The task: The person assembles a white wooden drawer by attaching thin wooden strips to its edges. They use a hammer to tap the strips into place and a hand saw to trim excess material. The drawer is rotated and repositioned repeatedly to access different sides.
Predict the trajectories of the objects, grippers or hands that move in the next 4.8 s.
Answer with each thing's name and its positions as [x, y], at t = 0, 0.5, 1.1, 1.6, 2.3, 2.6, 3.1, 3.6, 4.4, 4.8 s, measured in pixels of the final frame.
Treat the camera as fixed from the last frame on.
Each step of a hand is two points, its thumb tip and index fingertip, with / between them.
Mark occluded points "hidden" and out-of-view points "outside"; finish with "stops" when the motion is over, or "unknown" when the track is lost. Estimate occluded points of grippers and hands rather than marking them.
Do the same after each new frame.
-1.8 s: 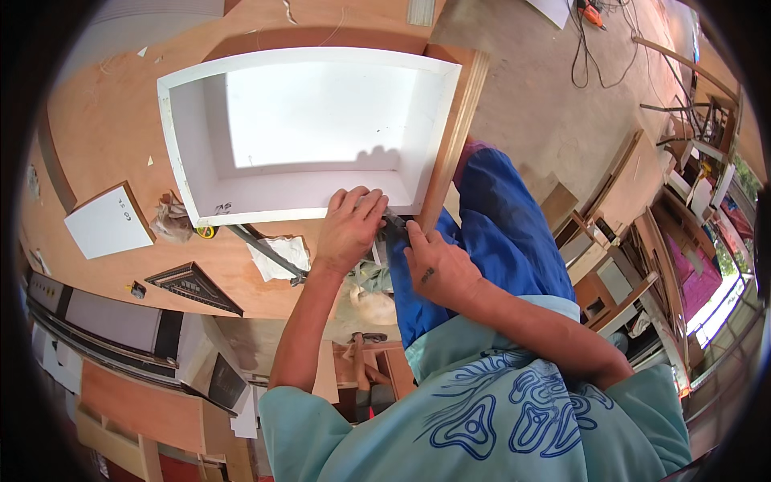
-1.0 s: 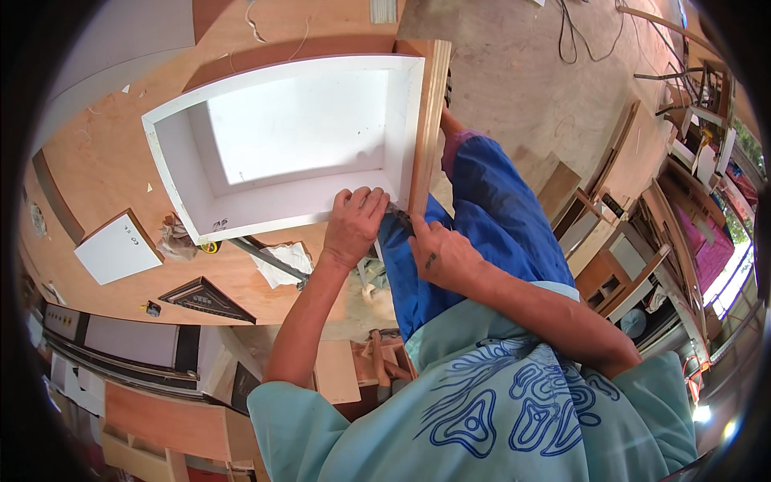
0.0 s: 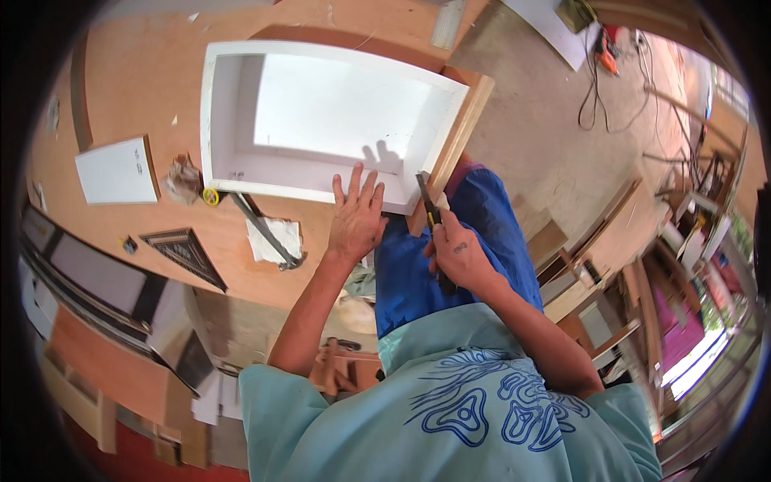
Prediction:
black and yellow utility knife: [431, 214] [425, 216] [440, 233] [422, 223] [413, 227] [410, 222] [408, 213] [405, 215] [406, 216] [410, 223]
left hand: [385, 219]/[379, 183] [399, 206]/[411, 182] [396, 203]/[402, 181] [386, 202]/[367, 195] [394, 195]/[394, 192] [392, 193]/[393, 195] [390, 194]/[390, 197] stops
right hand: [433, 232]/[434, 213] [435, 236]/[431, 207] [439, 229]/[428, 207] [433, 237]/[420, 211] [424, 244]/[417, 218] [419, 243]/[416, 214] [417, 246]/[413, 217] [416, 249]/[412, 220] [417, 248]/[412, 219] [417, 228]/[415, 202]

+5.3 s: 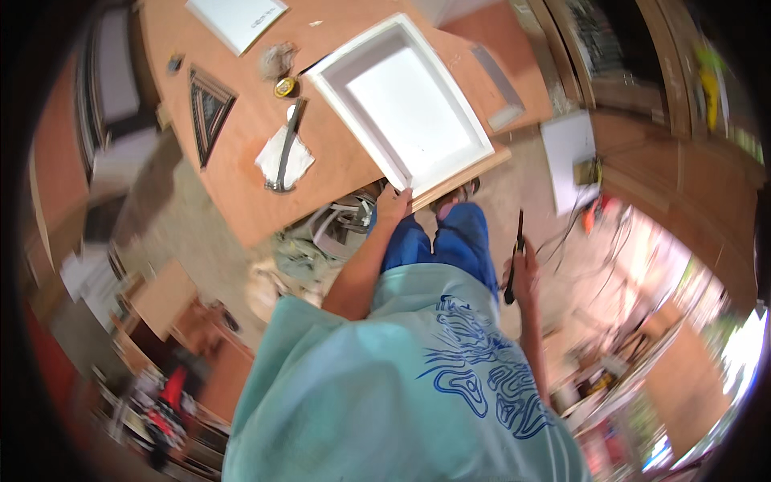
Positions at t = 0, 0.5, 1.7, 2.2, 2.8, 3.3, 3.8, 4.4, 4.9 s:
black and yellow utility knife: [516, 255] hidden [619, 202] [431, 222] [444, 195] [440, 194] [448, 179] [458, 178] [476, 133]
left hand: [409, 190]/[399, 187] [409, 191]/[406, 197] [398, 191]/[397, 192] [408, 199]/[411, 202] [415, 188]/[407, 194] [361, 130]/[351, 141] [393, 175]/[378, 184] [358, 185]/[354, 190] [379, 180]/[369, 183]
right hand: [517, 252]/[521, 235] [578, 236]/[574, 234] [614, 187]/[609, 173] [438, 230]/[428, 205] [443, 206]/[441, 187] [441, 210]/[440, 190] [455, 199]/[451, 178] [465, 194]/[459, 175] [473, 149]/[470, 137]

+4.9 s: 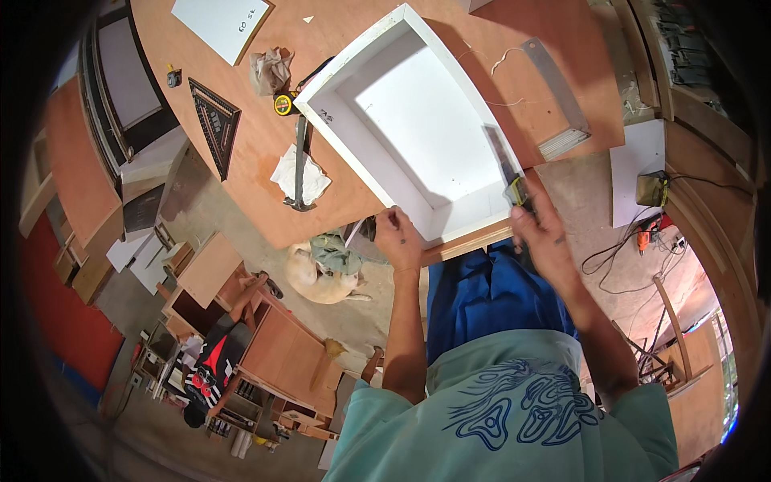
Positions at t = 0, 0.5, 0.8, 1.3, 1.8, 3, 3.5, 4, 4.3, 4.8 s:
black and yellow utility knife: [516, 188] [419, 250] [403, 242] [392, 235] [362, 201] [515, 64] stops
metal try square: [564, 101] [564, 101] [564, 101] [564, 101] [564, 101] [576, 96] [576, 94] [653, 186] [451, 188] [369, 172]
left hand: [401, 209]/[391, 209] [397, 210]/[393, 204] [395, 210]/[391, 207] [389, 209]/[389, 207] [382, 210]/[385, 202] [406, 185]/[391, 181] [353, 121]/[339, 122] [429, 194]/[390, 188] [432, 174]/[384, 172] [422, 167]/[386, 147]
right hand: [509, 210]/[510, 183] [411, 251]/[414, 238] [396, 242]/[402, 228] [385, 237]/[397, 221] [360, 206]/[369, 190] [584, 111]/[607, 102] [584, 117]/[586, 118] [658, 232]/[668, 225] [465, 197]/[479, 174] [350, 164]/[379, 160]

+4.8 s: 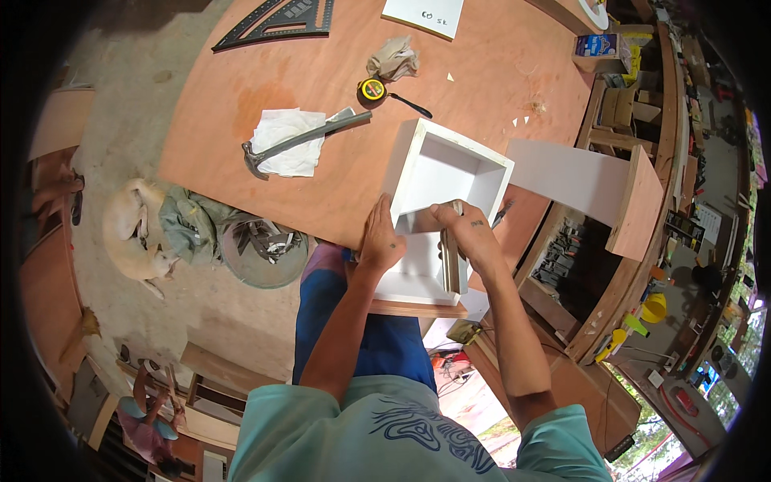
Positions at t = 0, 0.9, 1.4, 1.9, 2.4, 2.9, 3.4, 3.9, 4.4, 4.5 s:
metal try square: [436, 224] [428, 186] [430, 175] [432, 170] [434, 160] [443, 155] [438, 137] [441, 139] [438, 135] [437, 135]
left hand: [396, 234]/[384, 197] [402, 227]/[386, 200] [400, 225]/[384, 201] [406, 213]/[391, 189] [404, 212]/[390, 192] [411, 192]/[397, 169] stops
right hand: [436, 209]/[437, 220] [434, 178]/[432, 185] [432, 162]/[429, 170] [437, 161]/[433, 171] [431, 143]/[437, 149] [445, 139]/[442, 150] [443, 123]/[440, 131] [446, 126]/[445, 135] [439, 114]/[438, 120] [437, 115]/[439, 116]

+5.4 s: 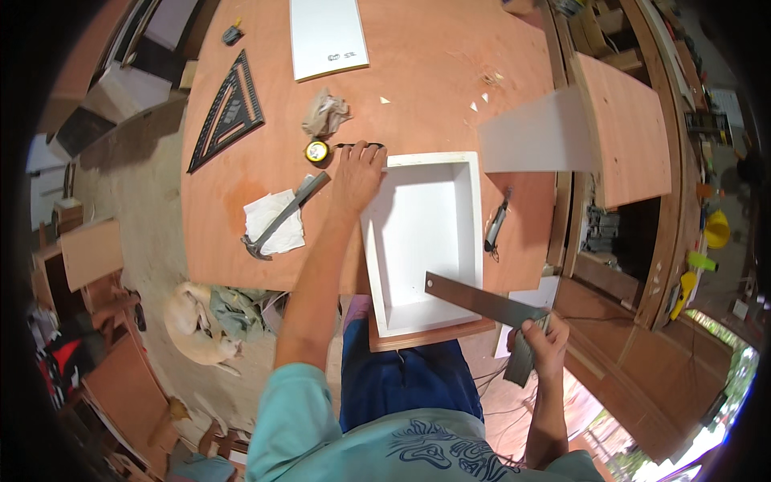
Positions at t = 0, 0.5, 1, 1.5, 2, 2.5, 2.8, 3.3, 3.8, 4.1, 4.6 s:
metal try square: [496, 308] [505, 334] [508, 324] [510, 325] [510, 326] [509, 323] [504, 322] [499, 324] [454, 288] [390, 316] [375, 240]
left hand: [379, 169]/[381, 148] [362, 169]/[349, 161] [354, 186]/[338, 180] [317, 178]/[313, 176] [344, 177]/[346, 174] [328, 181]/[315, 189] [352, 172]/[346, 174] [359, 211]/[341, 224] [388, 258]/[397, 263] [350, 263]/[372, 257] [351, 207]/[354, 206]
right hand: [526, 321]/[519, 319] [528, 349]/[523, 344] [530, 339]/[522, 335] [531, 341]/[523, 334] [532, 341]/[523, 334] [531, 338]/[523, 331] [527, 336]/[520, 329] [521, 340]/[514, 331] [490, 344]/[476, 323] [441, 346]/[438, 314] [394, 262]/[393, 241]

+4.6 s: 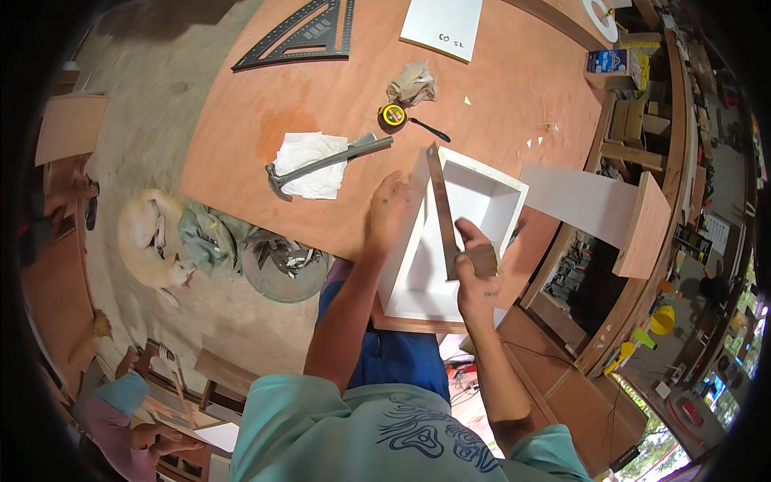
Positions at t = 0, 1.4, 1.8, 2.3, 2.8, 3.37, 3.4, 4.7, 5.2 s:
metal try square: [448, 231] [433, 223] [431, 219] [433, 211] [426, 215] [421, 218] stops
left hand: [407, 184]/[401, 183] [433, 168]/[433, 174] [434, 165]/[432, 171] [439, 167]/[433, 166] [434, 170]/[424, 169] [436, 174]/[420, 175] stops
right hand: [461, 258]/[465, 239] [436, 246]/[436, 235] [436, 243]/[434, 232] [438, 234]/[438, 222] [429, 237]/[428, 228] [424, 240]/[423, 236] stops

